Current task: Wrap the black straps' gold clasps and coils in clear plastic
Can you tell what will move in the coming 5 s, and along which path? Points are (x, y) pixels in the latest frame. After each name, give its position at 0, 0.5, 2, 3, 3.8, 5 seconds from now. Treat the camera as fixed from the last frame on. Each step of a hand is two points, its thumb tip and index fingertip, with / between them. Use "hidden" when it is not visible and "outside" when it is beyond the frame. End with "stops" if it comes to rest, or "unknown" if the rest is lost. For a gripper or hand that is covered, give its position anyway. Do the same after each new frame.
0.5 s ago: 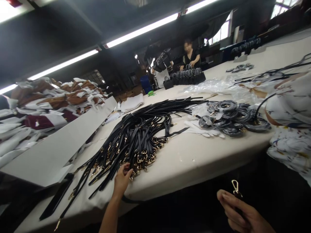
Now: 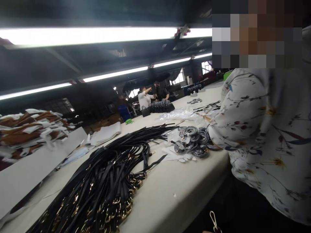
black strap with gold buckle and clasp: (191, 232) (164, 226) (175, 225) outside (166, 227) hidden

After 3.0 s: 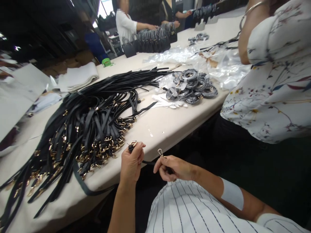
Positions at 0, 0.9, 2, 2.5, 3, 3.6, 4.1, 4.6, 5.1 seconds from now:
black strap with gold buckle and clasp: (148, 162) (157, 153) hidden hidden (174, 163) (168, 157) (166, 156) (166, 159) (165, 157)
left hand: (143, 141)/(144, 146) (158, 161)/(156, 161) unknown
right hand: (160, 155)/(155, 171) (161, 139)/(161, 143) unknown

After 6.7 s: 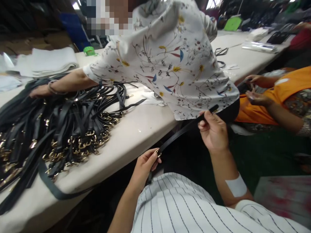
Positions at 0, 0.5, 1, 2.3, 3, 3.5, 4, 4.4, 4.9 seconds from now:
black strap with gold buckle and clasp: (173, 138) (164, 143) (146, 156) (151, 160) (150, 164) (146, 159) (159, 157) (164, 156) (168, 151)
left hand: (158, 153)/(161, 150) (161, 148)/(166, 147) (146, 156)/(149, 154) (150, 164)/(153, 158) (150, 166)/(154, 157) (148, 161)/(151, 155) (158, 157)/(157, 150) (162, 156)/(164, 151) (168, 154)/(170, 154)
right hand: (206, 112)/(202, 114) (166, 131)/(163, 134) (159, 146)/(151, 154) (163, 137)/(154, 133) (165, 145)/(158, 137) (160, 144)/(157, 144) (159, 162)/(153, 158) (167, 170)/(162, 163) (171, 152)/(169, 150)

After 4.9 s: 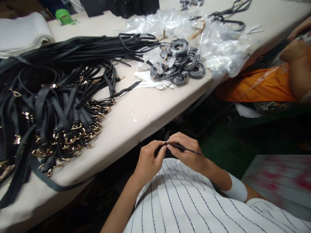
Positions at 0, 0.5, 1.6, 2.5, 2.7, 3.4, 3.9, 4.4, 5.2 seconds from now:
black strap with gold buckle and clasp: (166, 144) (169, 143) (168, 144) (166, 150) (166, 152) (162, 160) (162, 167) (165, 165) (164, 167)
left hand: (166, 147)/(169, 147) (167, 146)/(170, 148) (167, 148)/(169, 154) (165, 149)/(166, 154) (165, 149)/(167, 154) (162, 153)/(164, 155) (164, 163)/(162, 168) (166, 162)/(172, 164) (164, 167)/(169, 174)
right hand: (170, 146)/(167, 144) (174, 135)/(172, 140) (171, 141)/(169, 143) (169, 153)/(165, 153) (169, 155)/(164, 153) (165, 160)/(158, 158) (164, 168)/(165, 174) (169, 170)/(162, 170) (163, 173)/(156, 168)

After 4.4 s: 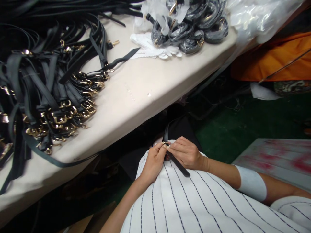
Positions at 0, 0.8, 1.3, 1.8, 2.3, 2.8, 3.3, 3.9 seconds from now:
black strap with gold buckle and clasp: (168, 148) (167, 149) (168, 144) (169, 139) (170, 135) (169, 134) (168, 136) (169, 136)
left hand: (168, 145)/(175, 147) (166, 149)/(171, 157) unknown
right hand: (172, 153)/(164, 152) (164, 155)/(158, 150) unknown

